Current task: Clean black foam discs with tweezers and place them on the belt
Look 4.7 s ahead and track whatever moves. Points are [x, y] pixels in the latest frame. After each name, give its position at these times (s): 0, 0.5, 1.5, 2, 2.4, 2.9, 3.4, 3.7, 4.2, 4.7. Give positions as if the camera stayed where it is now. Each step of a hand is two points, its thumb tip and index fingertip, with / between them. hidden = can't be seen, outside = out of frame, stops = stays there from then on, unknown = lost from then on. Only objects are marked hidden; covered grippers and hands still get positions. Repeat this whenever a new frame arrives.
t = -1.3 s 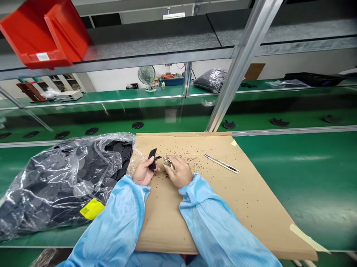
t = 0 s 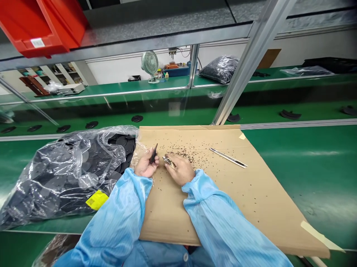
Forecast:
small metal cutters: [168, 160] [165, 164] [185, 151] [124, 166] [134, 151] [179, 158] [178, 156] [181, 156] stops
curved black plastic piece: [153, 154] [155, 159] [165, 148] [165, 149] [166, 150] [166, 151] [155, 150] [170, 149] [167, 158] [165, 161]
black foam disc: hidden hidden hidden hidden [145, 154] [174, 157] [170, 155] [163, 155] stops
right hand: [167, 163]/[164, 156] [165, 166]/[162, 160] [181, 151]/[181, 144] [129, 167]/[126, 167] [132, 153]/[129, 153] [175, 161]/[171, 156] [172, 158]/[169, 151] [172, 155]/[172, 151] [172, 157]/[171, 155] [168, 159]/[172, 152]

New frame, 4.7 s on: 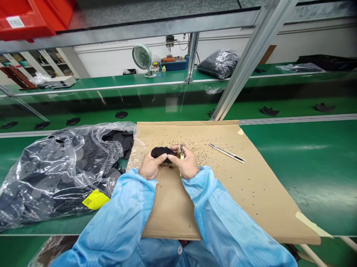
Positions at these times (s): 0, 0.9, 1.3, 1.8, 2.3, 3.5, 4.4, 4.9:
small metal cutters: [182, 152] [176, 158] [177, 158] [190, 151] [195, 152] [173, 153] [170, 154] [173, 153]
curved black plastic piece: [163, 157] [162, 155] [159, 153] [146, 112] [144, 117] stops
black foam disc: [161, 153] [161, 155] [158, 153] [150, 134] [144, 117] stops
curved black plastic piece: [218, 113] [218, 113] [218, 113] [218, 113] [225, 112] [151, 149] [153, 151] [154, 146]
left hand: [167, 154]/[167, 152] [164, 150]/[167, 152] [164, 150]/[163, 146] [158, 115]/[154, 105] [209, 118]/[206, 109] [150, 143]/[151, 144] [157, 148]/[154, 147] [156, 147]/[151, 145]
right hand: [168, 155]/[172, 149] [170, 155]/[167, 154] [171, 156]/[169, 151] [185, 145]/[181, 146] [192, 146]/[187, 148] [171, 155]/[169, 142] [173, 157]/[167, 148] [171, 155]/[168, 147]

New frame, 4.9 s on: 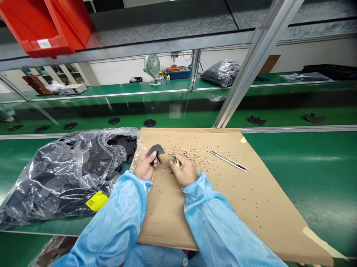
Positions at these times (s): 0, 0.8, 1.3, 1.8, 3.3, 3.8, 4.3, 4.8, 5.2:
small metal cutters: [175, 159] [164, 167] [164, 168] [184, 158] [157, 134] [182, 159] [178, 159] [179, 157] [181, 157]
curved black plastic piece: [156, 151] [154, 162] [156, 163] [158, 157] [165, 152] [173, 156] [166, 155] [166, 160] [165, 162]
black foam disc: hidden hidden hidden hidden [165, 136] [164, 154] [159, 157] [161, 158] [163, 159]
left hand: [158, 152]/[153, 151] [159, 154]/[160, 153] [159, 155]/[160, 154] [158, 152]/[157, 150] [159, 150]/[162, 150] [166, 158]/[164, 154] [166, 158]/[164, 152] [166, 160]/[167, 154] [167, 161]/[168, 157]
right hand: [172, 161]/[170, 153] [165, 171]/[160, 163] [167, 172]/[162, 166] [176, 156]/[173, 152] [150, 140]/[150, 138] [174, 156]/[173, 158] [171, 159]/[172, 159] [168, 159]/[170, 155] [167, 161]/[172, 157]

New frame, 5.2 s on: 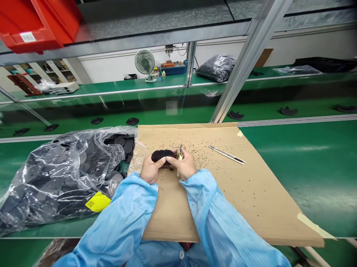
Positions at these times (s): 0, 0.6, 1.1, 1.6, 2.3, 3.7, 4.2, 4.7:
small metal cutters: [181, 153] [178, 154] [173, 160] [173, 158] [186, 153] [175, 157] stops
curved black plastic piece: [164, 159] [162, 155] [161, 156] [153, 152] [158, 119] stops
black foam disc: [162, 156] [159, 155] [161, 155] [153, 152] [158, 119] stops
left hand: [167, 158]/[168, 153] [163, 154]/[163, 151] [162, 153]/[164, 156] [160, 151]/[159, 149] [183, 125]/[178, 119] [172, 164]/[169, 157] [170, 163]/[167, 158] [172, 160]/[170, 158]
right hand: [166, 157]/[172, 153] [166, 157]/[168, 152] [167, 158]/[165, 157] [168, 157]/[167, 153] [181, 148]/[180, 147] [165, 158]/[167, 154] stops

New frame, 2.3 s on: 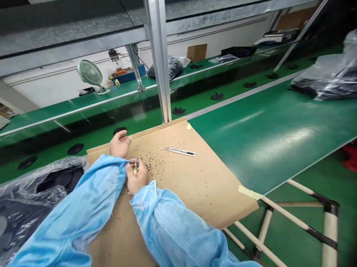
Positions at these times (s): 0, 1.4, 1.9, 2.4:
small metal cutters: [136, 166] [124, 176] [123, 177] [124, 179]
left hand: [130, 137]/[125, 131] [126, 183]/[123, 176] [127, 181]/[123, 176] [123, 179]/[124, 176]
right hand: [128, 164]/[128, 163] [114, 181]/[115, 176] [113, 183]/[115, 176] [112, 183]/[114, 176]

